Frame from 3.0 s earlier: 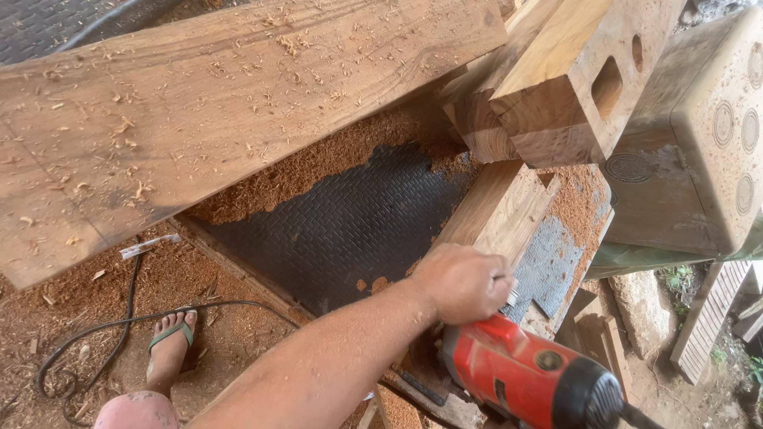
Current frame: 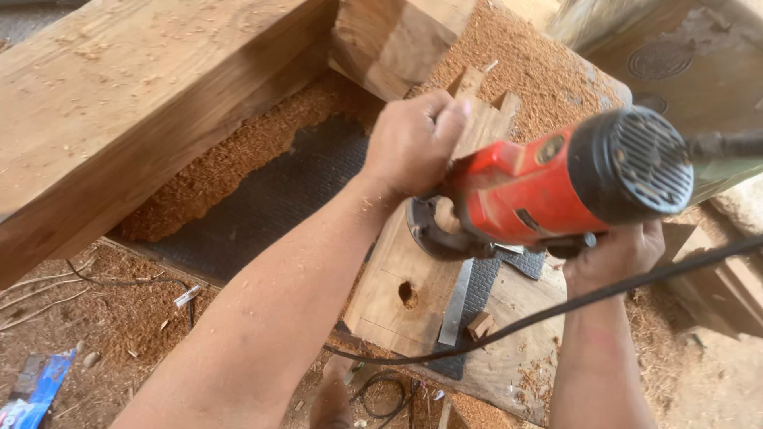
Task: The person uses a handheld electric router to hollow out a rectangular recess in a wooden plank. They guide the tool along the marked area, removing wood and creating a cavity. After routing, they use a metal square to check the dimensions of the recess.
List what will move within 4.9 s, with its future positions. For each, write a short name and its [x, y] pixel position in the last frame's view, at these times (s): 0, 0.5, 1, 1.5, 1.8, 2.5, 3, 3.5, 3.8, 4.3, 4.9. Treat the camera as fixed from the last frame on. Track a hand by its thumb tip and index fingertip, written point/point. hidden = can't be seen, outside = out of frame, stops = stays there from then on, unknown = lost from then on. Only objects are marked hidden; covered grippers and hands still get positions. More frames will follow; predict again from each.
red and black electric router: [542, 188] [508, 183] [508, 172] [497, 170] [501, 174] [501, 199] [466, 245] [461, 280] [455, 280] [457, 274] [455, 273]
left hand: [459, 109]/[448, 136] [404, 313]/[408, 272] [401, 304]/[403, 264] [414, 300]/[394, 272] [408, 310]/[389, 267] [392, 140]/[377, 110] [393, 157]/[383, 179] [372, 181]/[373, 205] [371, 189]/[370, 214] stops

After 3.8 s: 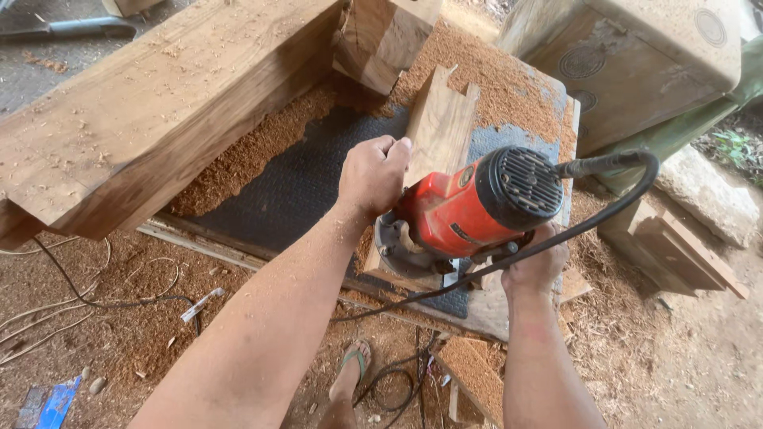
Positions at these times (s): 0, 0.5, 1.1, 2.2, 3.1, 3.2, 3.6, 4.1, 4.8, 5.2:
left hand: [405, 138]/[401, 164] [406, 140]/[405, 162] [404, 139]/[402, 163] [395, 147]/[393, 170] [396, 139]/[396, 158] [393, 141]/[394, 164] stops
right hand: [539, 215]/[533, 223] [537, 212]/[534, 221] [533, 216]/[531, 223] [521, 222]/[514, 220] [528, 217]/[525, 225] [528, 216]/[526, 223] [529, 219]/[526, 221] [522, 225]/[513, 220] [526, 219]/[519, 225] [524, 219]/[523, 225]

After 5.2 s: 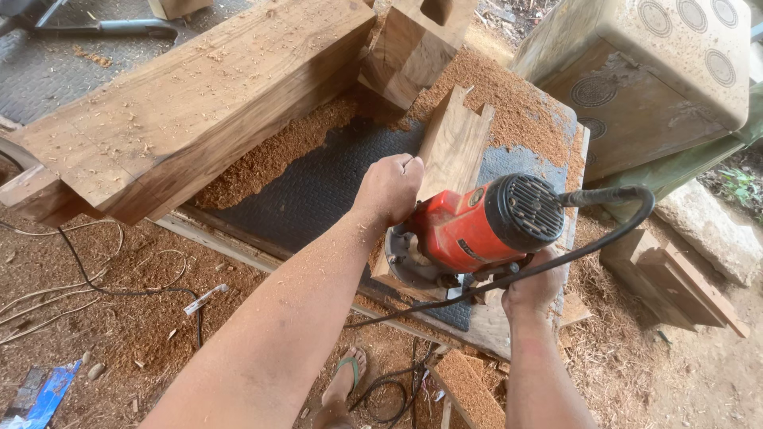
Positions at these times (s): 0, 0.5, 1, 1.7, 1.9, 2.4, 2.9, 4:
right hand: [536, 245]/[535, 250] [533, 249]/[525, 247] [538, 252]/[531, 254] [540, 249]/[534, 253] [543, 250]/[535, 252] [543, 241]/[536, 236] [543, 241]/[531, 228] [541, 247]/[536, 250]

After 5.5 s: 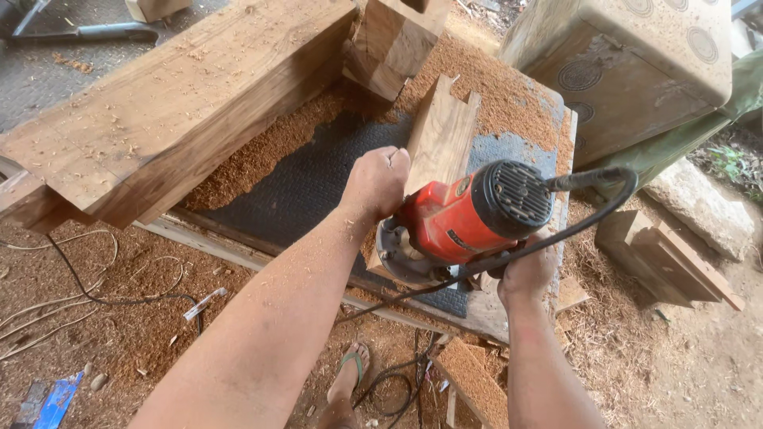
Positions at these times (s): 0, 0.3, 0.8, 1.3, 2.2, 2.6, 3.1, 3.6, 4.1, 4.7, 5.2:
red and black electric router: [469, 218] [470, 215] [453, 220] [468, 218] [469, 218] [456, 221] [464, 215] [463, 216] [461, 216] [466, 216] [467, 214]
right hand: [530, 230]/[521, 236] [528, 230]/[523, 234] [517, 228]/[505, 227] [530, 222]/[523, 229] [528, 222]/[517, 218] [531, 224]/[515, 212] [530, 225]/[521, 228] [524, 223]/[521, 229] [527, 225]/[518, 224] [524, 224]/[517, 227] [530, 227]/[522, 229]

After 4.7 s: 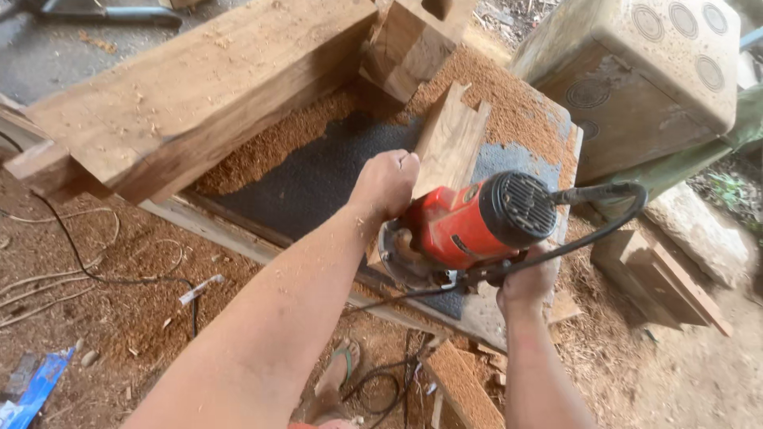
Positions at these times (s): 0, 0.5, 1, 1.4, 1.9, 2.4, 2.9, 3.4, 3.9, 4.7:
red and black electric router: [471, 225] [472, 223] [472, 225] [465, 235] [465, 229] [469, 225] [470, 228] [454, 229] [469, 228] [468, 228]
right hand: [529, 238]/[522, 240] [535, 241]/[526, 243] [532, 237]/[521, 234] [533, 242]/[516, 232] [533, 243]/[521, 247] [529, 241]/[522, 246] [530, 238]/[521, 236] [520, 239]/[506, 237] [534, 244]/[522, 246] [528, 241]/[522, 247]

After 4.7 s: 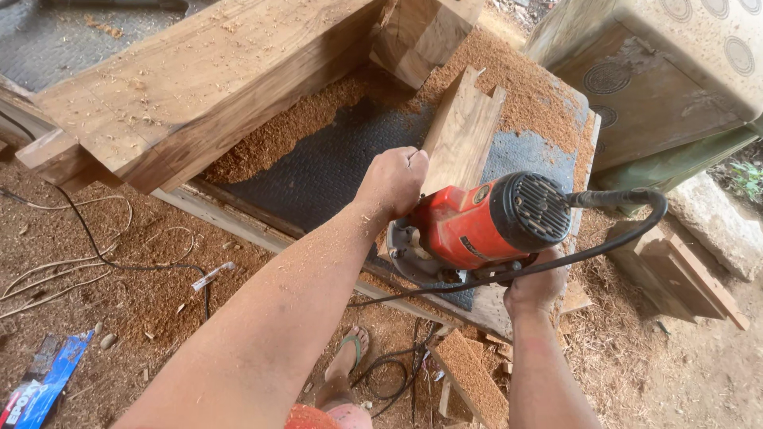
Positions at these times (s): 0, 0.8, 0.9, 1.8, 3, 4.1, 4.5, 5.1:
red and black electric router: [479, 225] [466, 235] [468, 218] [480, 228] [478, 235] [475, 234] [468, 241] [485, 234]
right hand: [541, 240]/[534, 246] [535, 239]/[520, 234] [534, 241]/[519, 239] [544, 246]/[537, 247] [545, 247]/[538, 248] [542, 248]/[534, 254] [541, 247]/[528, 243] [551, 245]/[539, 244]

